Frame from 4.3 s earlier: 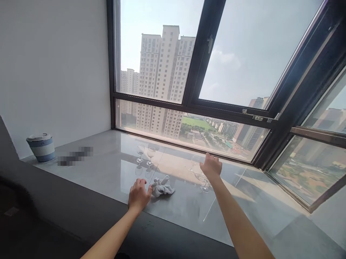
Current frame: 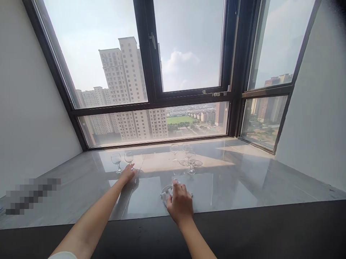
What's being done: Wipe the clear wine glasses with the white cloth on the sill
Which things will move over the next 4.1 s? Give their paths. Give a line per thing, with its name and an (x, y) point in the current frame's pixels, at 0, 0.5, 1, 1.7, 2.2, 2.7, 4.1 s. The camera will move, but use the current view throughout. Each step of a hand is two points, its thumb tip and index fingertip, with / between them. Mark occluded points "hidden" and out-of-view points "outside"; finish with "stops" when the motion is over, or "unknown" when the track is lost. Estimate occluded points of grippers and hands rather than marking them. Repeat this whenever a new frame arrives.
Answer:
white cloth: (170, 194) (169, 193) (170, 196) (171, 192) (170, 194) (170, 191) (114, 188)
clear wine glass: (129, 160) (130, 179) (129, 183) (130, 185) (129, 185) (129, 185) (120, 192)
left hand: (134, 170)/(134, 166) (134, 188)/(135, 192) (133, 191)/(131, 191) (132, 195)/(133, 196) (132, 194)/(133, 195) (133, 194)/(133, 194) (133, 198)/(133, 192)
right hand: (173, 195)/(172, 182) (173, 195)/(171, 182) (173, 195)/(173, 183) (174, 194)/(173, 184) (173, 191)/(177, 181) (177, 192)/(178, 179) (116, 181)/(121, 160)

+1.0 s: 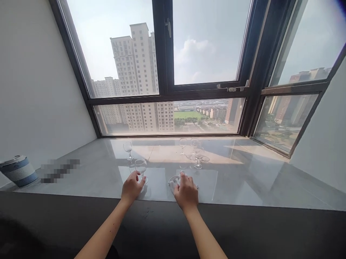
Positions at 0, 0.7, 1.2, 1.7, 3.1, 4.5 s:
white cloth: (177, 185) (170, 184) (169, 187) (168, 185) (73, 182) (108, 174)
clear wine glass: (141, 170) (141, 171) (139, 172) (140, 172) (132, 177) (138, 174)
left hand: (144, 177)/(141, 176) (142, 180)/(143, 182) (143, 180)/(143, 180) (143, 179)/(143, 180) (143, 183)/(143, 178) (144, 180)/(144, 185)
right hand: (180, 185)/(180, 174) (181, 184)/(181, 175) (180, 181)/(184, 172) (184, 183)/(186, 171) (130, 166)/(135, 148) (141, 175)/(131, 154)

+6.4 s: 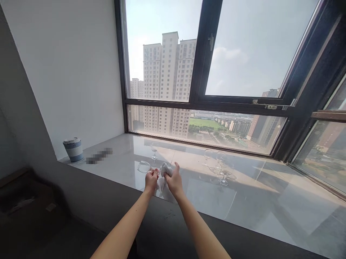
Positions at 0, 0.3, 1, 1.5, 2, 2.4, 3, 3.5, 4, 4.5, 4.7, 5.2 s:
white cloth: (167, 170) (179, 187) (179, 187) (179, 187) (179, 187) (179, 187) (179, 187) (177, 184) (172, 181) (175, 178) stops
clear wine glass: (146, 168) (151, 168) (165, 172) (197, 165) (208, 166) (209, 163) stops
clear wine glass: (154, 150) (154, 150) (154, 150) (154, 150) (154, 150) (154, 150) (154, 150) (154, 150) (154, 150) (154, 150) (157, 147) (161, 165)
left hand: (158, 168)/(157, 177) (162, 171)/(162, 177) (169, 180)/(172, 177) (169, 182)/(169, 172) (170, 183)/(170, 174) (170, 183)/(170, 175) (170, 183)/(171, 176) (167, 182)/(171, 175) (158, 169)/(160, 168) (158, 160)/(157, 155) (159, 158)/(158, 154) (162, 174)/(163, 172)
right hand: (166, 174)/(174, 163) (163, 175)/(172, 159) (164, 177)/(167, 158) (192, 159)/(200, 150) (206, 157)/(211, 150) (208, 158)/(210, 149) (178, 212)/(171, 198) (177, 183)/(176, 171) (179, 189)/(177, 176) (178, 187)/(179, 178) stops

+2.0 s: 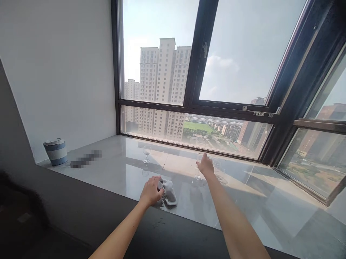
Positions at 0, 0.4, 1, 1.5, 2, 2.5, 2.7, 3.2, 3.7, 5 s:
white cloth: (168, 193) (168, 193) (168, 193) (167, 191) (163, 187) (167, 184) (167, 183) (167, 185) (169, 185) (159, 170)
clear wine glass: (146, 154) (146, 154) (146, 154) (146, 154) (146, 154) (146, 154) (150, 151) (153, 170) (157, 176) (153, 180)
left hand: (162, 188)/(162, 178) (162, 188)/(162, 179) (161, 189)/(163, 181) (158, 188)/(163, 180) (149, 173)/(151, 172) (150, 164)/(149, 159) (152, 161)/(150, 157) (153, 179)/(155, 176) (156, 189)/(158, 190) (156, 191)/(158, 193)
right hand: (198, 161)/(204, 154) (201, 162)/(203, 153) (164, 226)/(157, 210) (168, 190)/(167, 177) (171, 195)/(169, 181) (170, 193)/(170, 183) (170, 193)/(170, 184) (171, 193)/(171, 184) (174, 193)/(173, 185) (165, 172)/(164, 160)

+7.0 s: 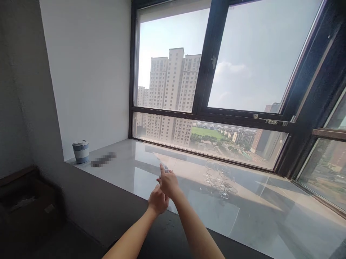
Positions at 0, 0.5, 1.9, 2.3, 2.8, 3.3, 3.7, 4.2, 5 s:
white cloth: (165, 173) (164, 177) (167, 189) (175, 180) (178, 190) stops
clear wine glass: (163, 180) (163, 180) (149, 176) (157, 174) (159, 175) (161, 174) (193, 172) (213, 180) (211, 180)
left hand: (166, 194)/(169, 186) (165, 195)/(166, 198) (158, 186)/(161, 184) (165, 186)/(165, 187) (167, 189)/(167, 184) unknown
right hand: (159, 179)/(161, 164) (162, 181)/(161, 164) (167, 182)/(171, 172) (166, 182)/(178, 168) (166, 180)/(174, 162) (160, 175)/(166, 159) (188, 166)/(195, 154) (211, 177)/(217, 166) (179, 183)/(182, 170)

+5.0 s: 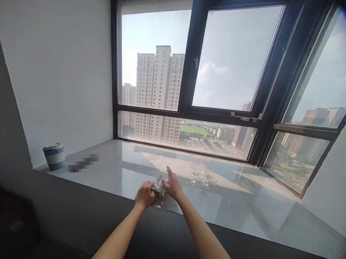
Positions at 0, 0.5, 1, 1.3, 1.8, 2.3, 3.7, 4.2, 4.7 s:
white cloth: (160, 186) (187, 199) (214, 203) (217, 206) (218, 205) (219, 206) (224, 200) (214, 195) (214, 196)
clear wine glass: hidden hidden hidden hidden hidden hidden (152, 159) (145, 155) (147, 155)
left hand: (151, 190)/(156, 186) (149, 186)/(151, 179) (150, 186)/(151, 186) (151, 186)/(151, 187) (151, 186)/(152, 188) (159, 186)/(160, 183) (157, 171)/(155, 168) (150, 166)/(147, 163) (153, 167)/(149, 162)
right hand: (165, 180)/(168, 167) (191, 201)/(187, 186) (209, 200)/(212, 192) (212, 201)/(213, 193) (212, 202)/(213, 194) (212, 202)/(213, 194) (214, 202)/(213, 195) stops

